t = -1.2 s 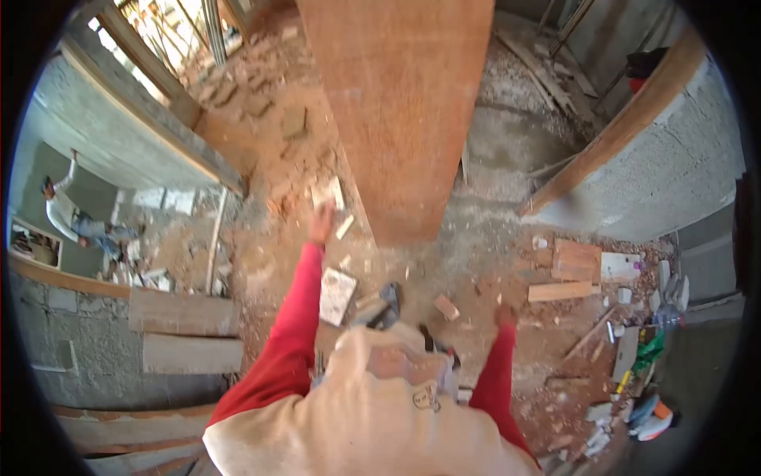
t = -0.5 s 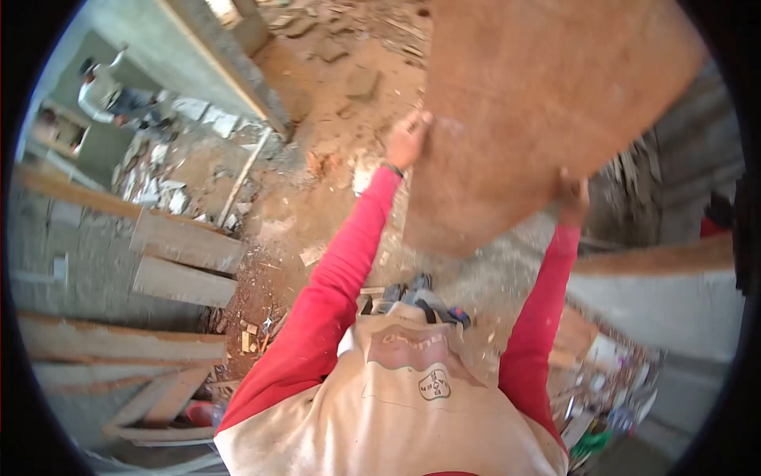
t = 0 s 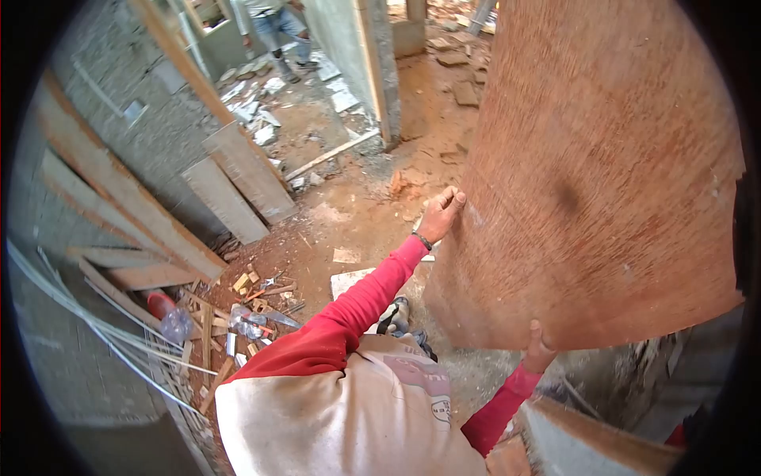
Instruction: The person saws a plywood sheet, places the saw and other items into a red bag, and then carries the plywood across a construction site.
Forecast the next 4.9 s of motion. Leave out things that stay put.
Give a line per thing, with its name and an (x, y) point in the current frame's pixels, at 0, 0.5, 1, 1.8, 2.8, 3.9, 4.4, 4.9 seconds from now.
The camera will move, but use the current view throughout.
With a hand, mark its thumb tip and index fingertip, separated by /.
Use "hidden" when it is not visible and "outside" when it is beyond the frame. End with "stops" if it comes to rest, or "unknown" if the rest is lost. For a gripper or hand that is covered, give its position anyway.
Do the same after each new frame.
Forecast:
reddish-brown plywood sheet: (577, 196) (523, 129) (511, 114) (542, 107) (538, 119) (505, 49) (479, 18) (448, 11)
left hand: (464, 194)/(459, 206) (447, 185)/(431, 172) (332, 274)/(329, 274) (394, 128)/(394, 133) (439, 122)/(434, 127) (443, 37)/(444, 40) (439, 27)/(439, 30) outside/(428, 1)
right hand: (534, 322)/(563, 312) (496, 237)/(502, 238) (496, 148)/(505, 151) (512, 150)/(513, 161) (513, 156)/(518, 163) (509, 57)/(512, 61) (485, 28)/(489, 30) (474, 19)/(477, 20)

